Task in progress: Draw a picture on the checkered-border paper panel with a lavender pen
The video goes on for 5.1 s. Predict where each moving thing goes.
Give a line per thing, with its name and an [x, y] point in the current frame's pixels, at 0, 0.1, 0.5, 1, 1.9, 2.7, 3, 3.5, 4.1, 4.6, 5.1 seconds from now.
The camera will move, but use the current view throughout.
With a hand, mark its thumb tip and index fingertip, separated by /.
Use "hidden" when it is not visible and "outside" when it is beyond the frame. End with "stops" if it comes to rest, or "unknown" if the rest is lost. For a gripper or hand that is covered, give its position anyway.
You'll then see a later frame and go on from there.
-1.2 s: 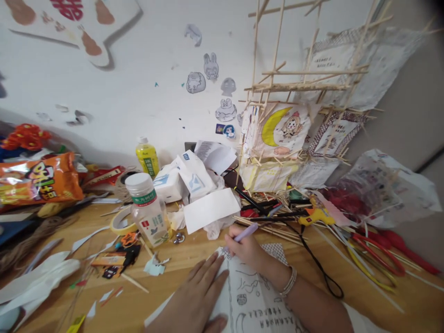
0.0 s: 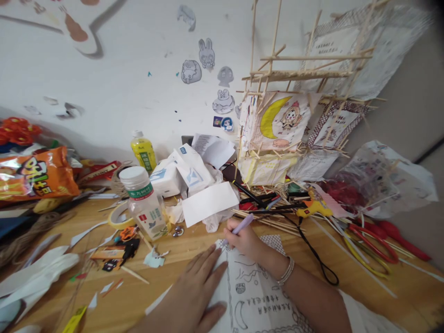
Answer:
right hand: [223, 232]/[231, 239] [223, 231]/[231, 238] [225, 232]/[233, 238] [226, 231]/[233, 238] [220, 234]/[230, 242] [223, 234]/[231, 242] [223, 232]/[231, 240] [222, 237]/[231, 245] [225, 234]/[232, 243] [225, 239]/[232, 247] [226, 240]/[233, 246]

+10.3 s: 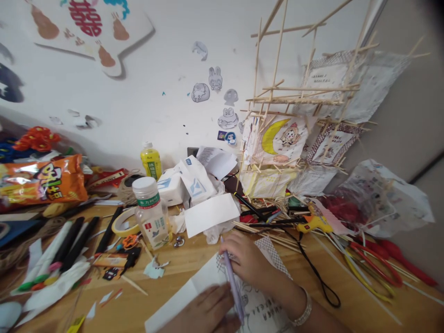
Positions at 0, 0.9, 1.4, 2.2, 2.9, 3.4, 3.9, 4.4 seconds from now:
lavender pen: [233, 282] [247, 264] [248, 265] [248, 266] stops
left hand: outside/[241, 320] outside/[234, 312] [232, 326]/[234, 314] [231, 321]/[233, 320] [230, 321]/[232, 320] unknown
right hand: [223, 258]/[219, 259] [224, 264]/[235, 273] [226, 263]/[236, 273] [227, 262]/[237, 271] [226, 264]/[237, 273] [227, 262]/[237, 271] [227, 267]/[238, 276] [227, 268]/[238, 277]

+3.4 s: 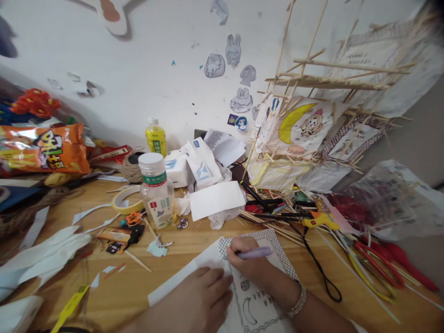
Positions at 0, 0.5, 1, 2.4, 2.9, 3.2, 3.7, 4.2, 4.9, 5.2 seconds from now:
lavender pen: [251, 253] [253, 254] [253, 256] [249, 234] [246, 239] [246, 239] [246, 237] [246, 236] [247, 232] [247, 238]
right hand: [230, 247]/[240, 257] [230, 252]/[242, 262] [230, 252]/[242, 262] [227, 236]/[235, 251] [226, 240]/[234, 256] [225, 242]/[233, 257] [226, 240]/[233, 254] [227, 240]/[235, 253] [229, 238]/[235, 252] [227, 242]/[235, 258]

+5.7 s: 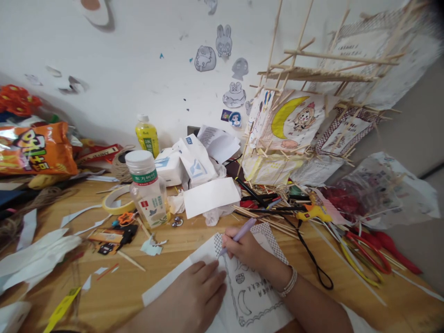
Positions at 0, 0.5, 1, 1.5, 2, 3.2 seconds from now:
lavender pen: [241, 232] [240, 234] [241, 233] [242, 231] [250, 242] [246, 253]
left hand: [223, 293]/[227, 290] [223, 293]/[228, 289] [223, 294]/[228, 289] [226, 297]/[229, 296] [230, 305]/[232, 292] [226, 308]/[229, 298]
right hand: [222, 239]/[229, 254] [222, 239]/[229, 253] [223, 238]/[232, 249] [225, 236]/[233, 249] [224, 243]/[235, 253] [222, 254]/[235, 262]

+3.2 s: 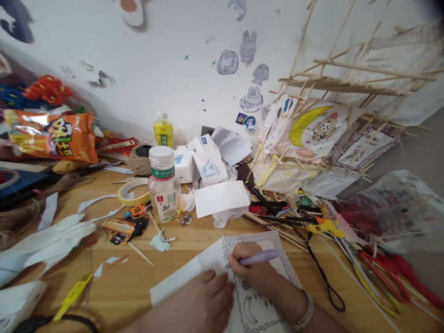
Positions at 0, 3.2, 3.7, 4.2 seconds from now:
lavender pen: [255, 259] [253, 245] [252, 243] [286, 226]
right hand: [229, 257]/[243, 268] [231, 250]/[242, 259] [233, 250]/[243, 258] [257, 219]/[256, 223]

